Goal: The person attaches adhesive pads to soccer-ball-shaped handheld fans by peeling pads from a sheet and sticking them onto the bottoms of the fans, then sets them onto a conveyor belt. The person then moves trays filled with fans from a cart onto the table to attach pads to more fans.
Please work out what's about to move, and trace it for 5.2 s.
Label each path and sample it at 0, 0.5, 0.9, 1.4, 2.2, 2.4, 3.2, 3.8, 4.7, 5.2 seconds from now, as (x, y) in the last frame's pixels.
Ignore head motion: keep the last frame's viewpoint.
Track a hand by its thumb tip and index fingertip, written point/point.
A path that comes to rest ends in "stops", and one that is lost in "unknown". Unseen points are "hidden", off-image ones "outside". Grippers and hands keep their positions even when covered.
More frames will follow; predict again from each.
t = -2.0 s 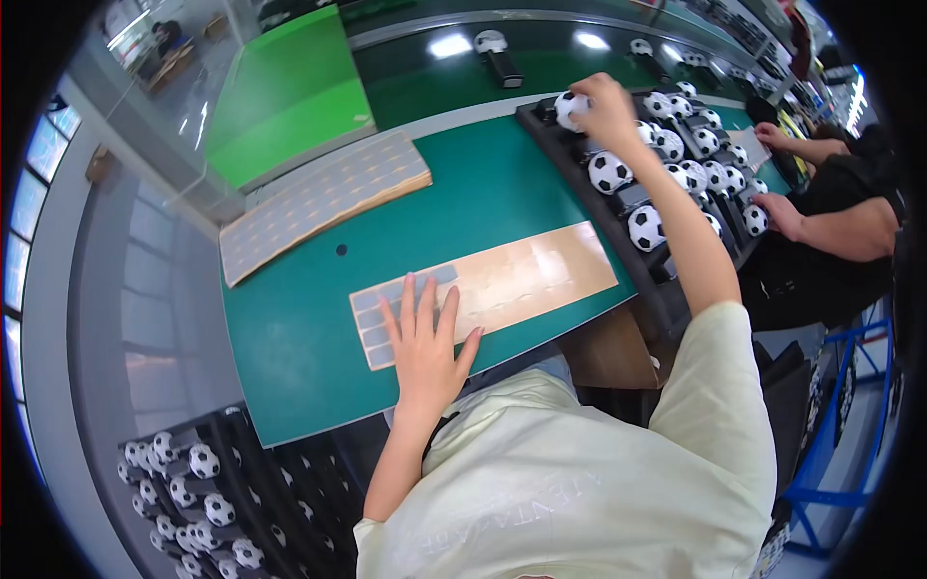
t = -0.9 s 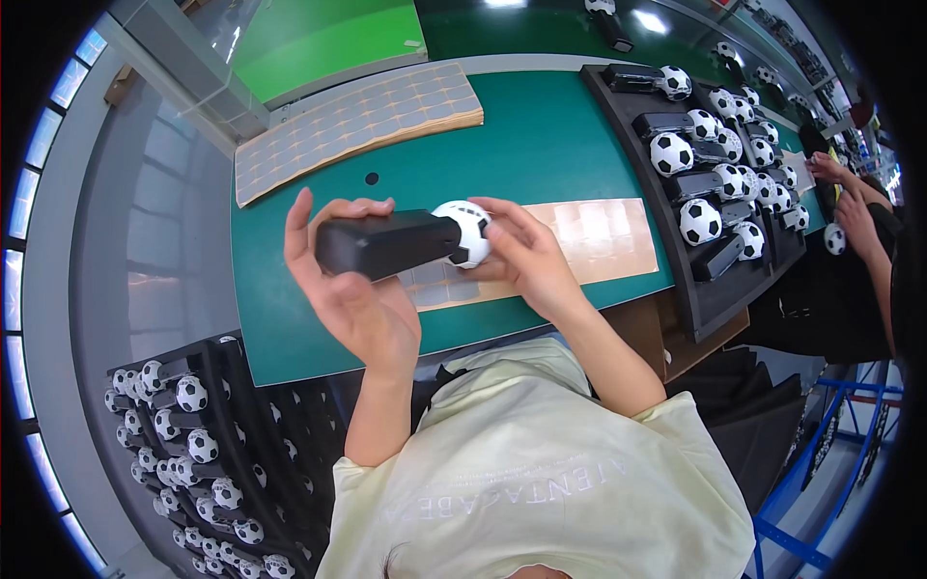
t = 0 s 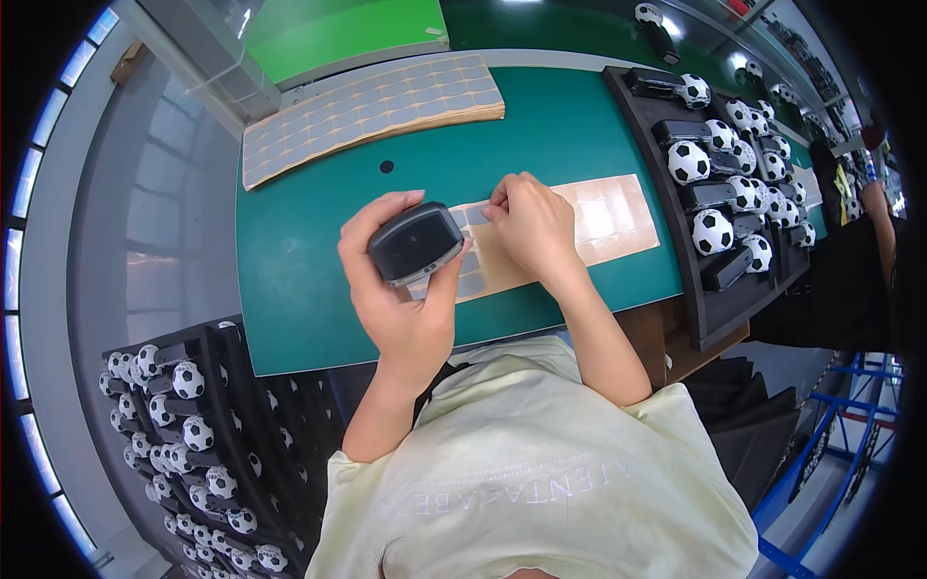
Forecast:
soccer-ball handheld fan: (417, 243) (422, 264) (389, 252) (401, 256) (442, 263) (444, 264) (444, 256) (448, 258) (510, 250) (569, 228)
gray adhesive pad: (478, 214) (483, 218) (488, 222) (488, 219) (490, 273) (490, 273) (484, 268) (472, 267) (475, 244) hidden
left hand: (465, 243)/(387, 194) (469, 253)/(416, 215) (454, 242)/(375, 207) (457, 248)/(393, 210) (480, 275)/(466, 225) (483, 274)/(467, 223) (483, 266)/(465, 220) (479, 263)/(461, 220) (479, 255)/(436, 193) (591, 272)/(565, 184)
right hand: (496, 207)/(505, 206) (505, 224)/(514, 206) (502, 223)/(508, 207) (501, 215)/(507, 206) (502, 252)/(514, 240) (501, 254)/(513, 242) (498, 254)/(507, 240) (487, 248)/(495, 240) (504, 244)/(485, 216) (585, 254)/(578, 254)

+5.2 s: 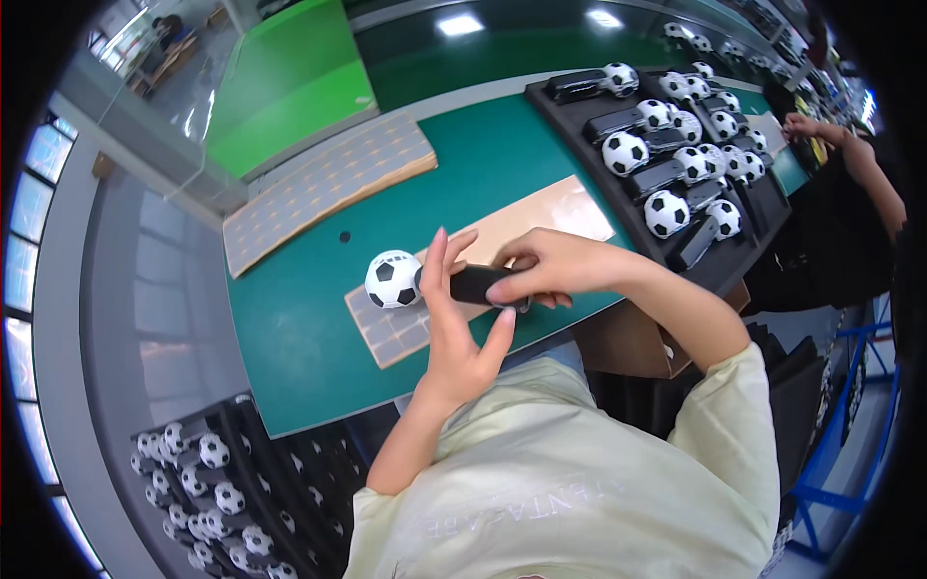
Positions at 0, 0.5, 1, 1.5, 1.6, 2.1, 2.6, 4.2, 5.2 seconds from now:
soccer-ball handheld fan: (446, 282) (516, 25) (532, 33) stops
soccer-ball handheld fan: (595, 83) (595, 83) (602, 85) (389, 300) (347, 302) (347, 283) (380, 288) (395, 308) (459, 254)
gray adhesive pad: (440, 327) (440, 327) (440, 327) (440, 327) (440, 327) (436, 314) (455, 315) hidden (535, 269)
tan backing sheet with gray pads: (485, 253) (504, 270) (504, 245) (487, 254) stops
left hand: (497, 308)/(444, 243) (483, 317)/(464, 272) (474, 307)/(457, 257) (422, 321)/(335, 272) (378, 326)/(306, 298) (372, 296)/(303, 267) (418, 285)/(356, 247) (423, 325)/(387, 279) (529, 304)/(501, 234)
right hand: (498, 291)/(503, 289) (512, 40)/(532, 47) (609, 84)/(590, 65) (430, 281)/(398, 249) (464, 269)/(453, 229) (448, 319)/(446, 308) (468, 308)/(470, 297) unknown

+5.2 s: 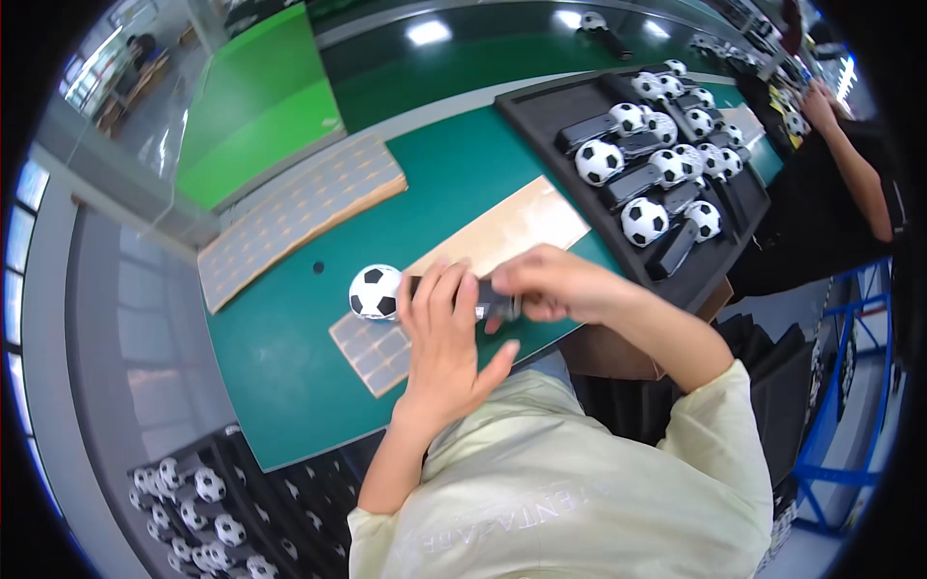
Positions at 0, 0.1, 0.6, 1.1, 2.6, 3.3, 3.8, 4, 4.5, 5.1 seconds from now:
soccer-ball handheld fan: (432, 295) (433, 223) (634, 39) stops
soccer-ball handheld fan: (603, 126) (603, 126) (603, 126) (597, 102) (371, 339) (370, 350) (374, 350) (376, 352) (370, 353) (353, 360)
gray adhesive pad: hidden hidden hidden hidden (443, 370) (398, 364) (422, 366) (414, 360) (407, 361) (400, 361)
tan backing sheet with gray pads: (471, 261) (471, 261) (475, 267) (456, 283) stops
left hand: (508, 339)/(475, 271) (500, 344)/(468, 278) (472, 339)/(450, 294) (441, 354)/(398, 306) (385, 360)/(337, 337) (400, 369)/(352, 338) (400, 368)/(361, 336) (403, 369)/(366, 336) (402, 366)/(364, 334) (410, 375)/(359, 332)
right hand: (498, 265)/(494, 282) (510, 183)/(501, 202) (537, 66)/(532, 59) (610, 113)/(582, 96) (407, 374)/(420, 363) (375, 366)/(391, 360) (401, 364)/(414, 357) (395, 363)/(408, 356) (388, 365)/(401, 354) (382, 354)/(394, 319)

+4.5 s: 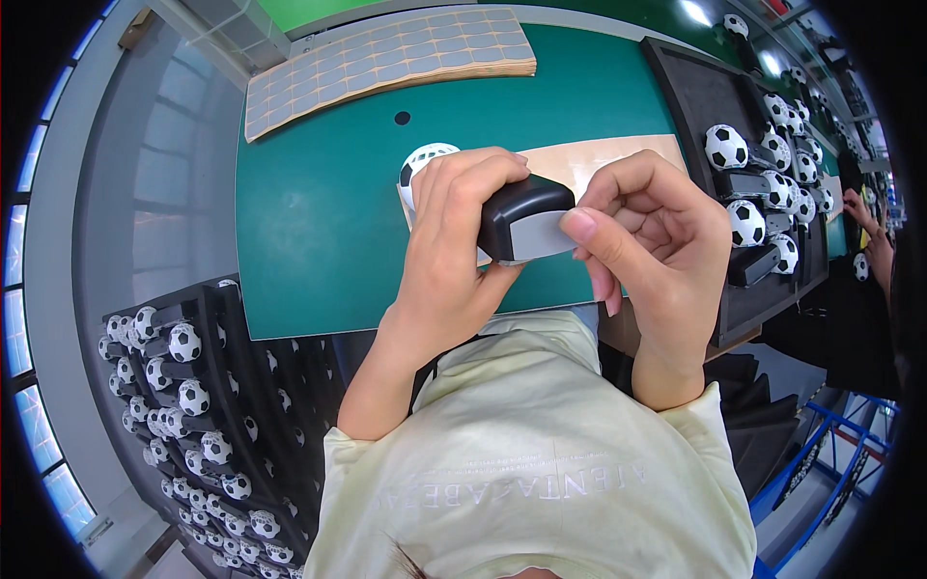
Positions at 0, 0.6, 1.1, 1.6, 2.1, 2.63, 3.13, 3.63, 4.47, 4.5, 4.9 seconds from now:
soccer-ball handheld fan: (492, 207) (499, 198) (647, 36) outside stops
soccer-ball handheld fan: (763, 155) (763, 155) (763, 155) (763, 155) (778, 53) (359, 228) (410, 181) (427, 184) (495, 205) stops
gray adhesive pad: hidden hidden hidden hidden hidden (510, 203) (501, 195) (498, 196) (552, 232) stops
tan backing sheet with gray pads: (565, 174) (565, 174) (584, 189) (585, 177) (565, 190) stops
left hand: (523, 241)/(520, 170) (552, 251)/(521, 163) (608, 261)/(602, 170) (586, 234)/(571, 172) (581, 259)/(553, 167) (419, 262)/(296, 184) (487, 199)/(395, 136) (495, 201)/(415, 134) (531, 231)/(529, 165) stops
right hand: (570, 219)/(590, 212) (556, 203)/(571, 168) (696, 48)/(671, 61) (723, 20)/(733, 24) (770, 78)/(785, 54) (529, 208)/(522, 176) (514, 188)/(523, 179) (511, 188)/(523, 183) (578, 203)/(599, 200) stops

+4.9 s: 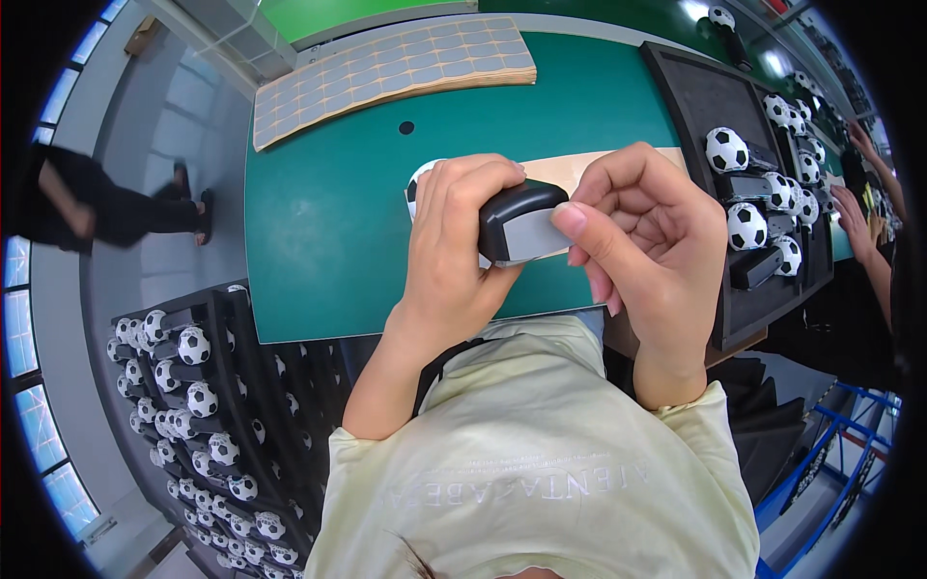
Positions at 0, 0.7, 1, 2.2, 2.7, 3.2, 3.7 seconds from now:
soccer-ball handheld fan: (492, 213) (488, 217) (535, 203) outside stops
soccer-ball handheld fan: (736, 152) (736, 152) (736, 152) (751, 145) (482, 204) (384, 196) (412, 201)
tan backing sheet with gray pads: (562, 188) (562, 188) (562, 188) (615, 176) (571, 228) stops
left hand: (529, 235)/(517, 174) (557, 268)/(512, 174) (634, 262)/(626, 166) (553, 252)/(543, 192) (438, 253)/(417, 137) (436, 224)/(360, 164) (462, 235)/(394, 162)
right hand: (557, 209)/(579, 201) (545, 224)/(556, 180) (628, 232)/(617, 200) (743, 161)/(748, 118) (642, 176)/(581, 141) (510, 194)/(511, 184) (502, 177)/(510, 175)

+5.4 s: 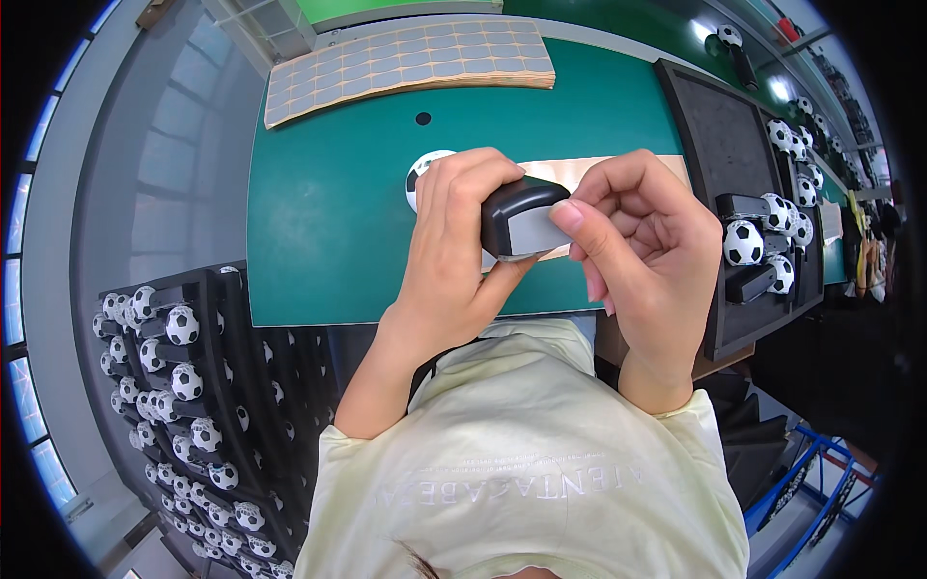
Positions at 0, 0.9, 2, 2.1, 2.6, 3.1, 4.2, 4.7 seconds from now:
soccer-ball handheld fan: (492, 207) (583, 189) (713, 23) stops
soccer-ball handheld fan: (753, 210) (753, 210) (734, 196) (737, 185) (457, 206) (439, 181) (464, 195) (468, 195)
gray adhesive pad: hidden hidden hidden hidden hidden (490, 255) (515, 227) (500, 218)
tan backing sheet with gray pads: (565, 188) (565, 188) (596, 187) (602, 188) (575, 207) stops
left hand: (522, 238)/(516, 172) (655, 266)/(657, 169) (589, 251)/(588, 195) (587, 255)/(590, 197) (588, 257)/(551, 115) (485, 222)/(459, 130) (501, 239)/(489, 165) (500, 238)/(487, 166)
right hand: (553, 205)/(578, 204) (645, 206)/(622, 202) (778, 214)/(772, 182) (780, 206)/(781, 176) (527, 251)/(512, 189) (508, 243)/(514, 231) (555, 199)/(569, 198) (527, 202)/(547, 193)

